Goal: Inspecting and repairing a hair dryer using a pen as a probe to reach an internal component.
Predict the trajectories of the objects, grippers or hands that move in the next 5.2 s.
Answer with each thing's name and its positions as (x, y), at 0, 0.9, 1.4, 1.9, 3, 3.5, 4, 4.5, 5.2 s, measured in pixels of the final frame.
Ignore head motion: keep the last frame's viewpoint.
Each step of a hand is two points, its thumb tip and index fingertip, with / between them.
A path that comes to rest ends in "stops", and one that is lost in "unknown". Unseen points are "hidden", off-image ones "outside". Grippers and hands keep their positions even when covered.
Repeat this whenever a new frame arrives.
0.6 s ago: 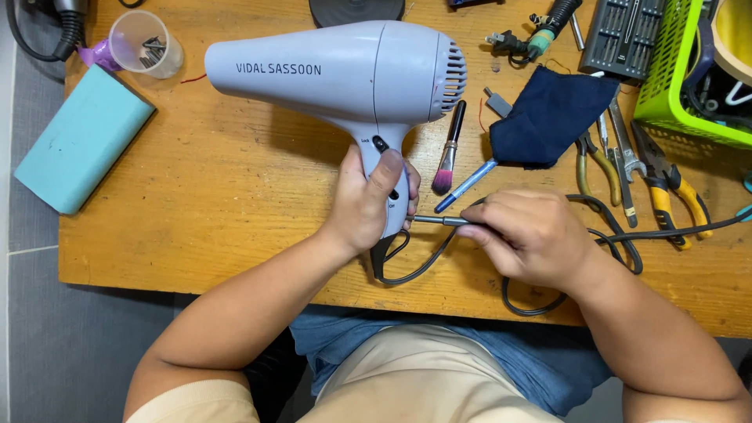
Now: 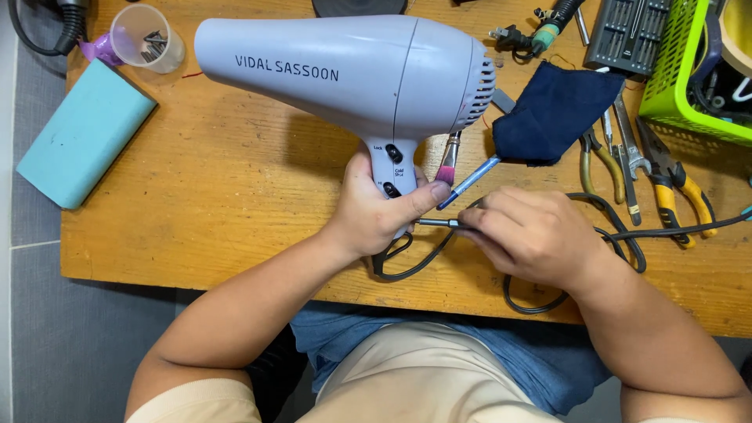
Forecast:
lavender hair dryer: (370, 96) (373, 91) (373, 99) (388, 75) (373, 113) (380, 89) (384, 112) (379, 88) (394, 124)
slim dark precision screwdriver: (465, 224) (458, 226) (464, 231) (477, 217) (465, 236) (465, 228) (476, 232) (469, 223) (475, 238)
left hand: (437, 187)/(414, 169) (424, 182)/(406, 158) (406, 178)/(415, 167) (414, 178)/(412, 143) (432, 206)/(427, 202) (427, 184)/(412, 162) (442, 218)/(434, 195) (426, 183)/(411, 161) (450, 219)/(444, 200)
right hand: (465, 229)/(465, 220) (458, 233)/(455, 225) (456, 235)/(455, 242) (478, 230)/(479, 212) (459, 243)/(461, 242) (462, 230)/(460, 225) (460, 241)/(461, 238) (464, 227)/(465, 216) (465, 237)/(471, 247)

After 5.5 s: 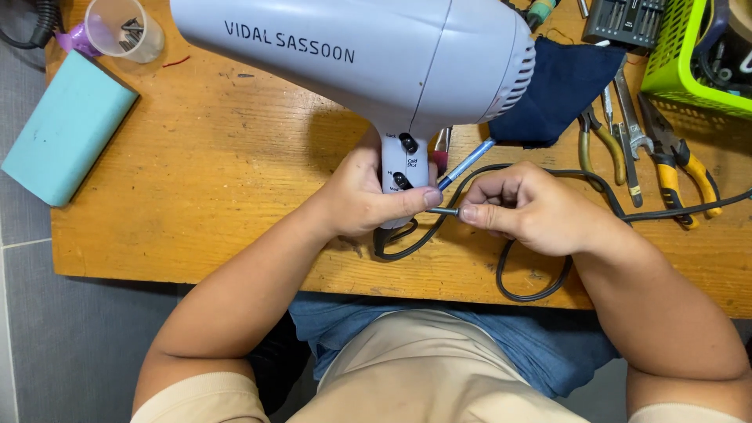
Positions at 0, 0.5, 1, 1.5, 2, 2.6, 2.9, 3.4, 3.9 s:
lavender hair dryer: (383, 76) (388, 52) (381, 67) (374, 69) (381, 92) (383, 114) (373, 118) (367, 76) (339, 42)
slim dark precision screwdriver: (468, 214) (482, 207) (493, 209) (490, 211) (482, 217) (477, 221) (473, 220) (463, 209) (504, 131)
left hand: (433, 200)/(434, 183) (403, 216)/(436, 138) (408, 211)/(437, 150) (402, 216)/(435, 144) (411, 232)/(444, 166) (407, 234)/(433, 207) (406, 232)/(438, 197) (401, 214)/(435, 149) (372, 191)/(407, 117)
right hand: (460, 212)/(469, 228) (479, 204)/(486, 227) (488, 229)/(493, 209) (481, 226)/(491, 215) (471, 223)/(473, 228) (462, 222)/(466, 230) (462, 219)/(466, 231) (457, 214)/(462, 211) (505, 144)/(505, 125)

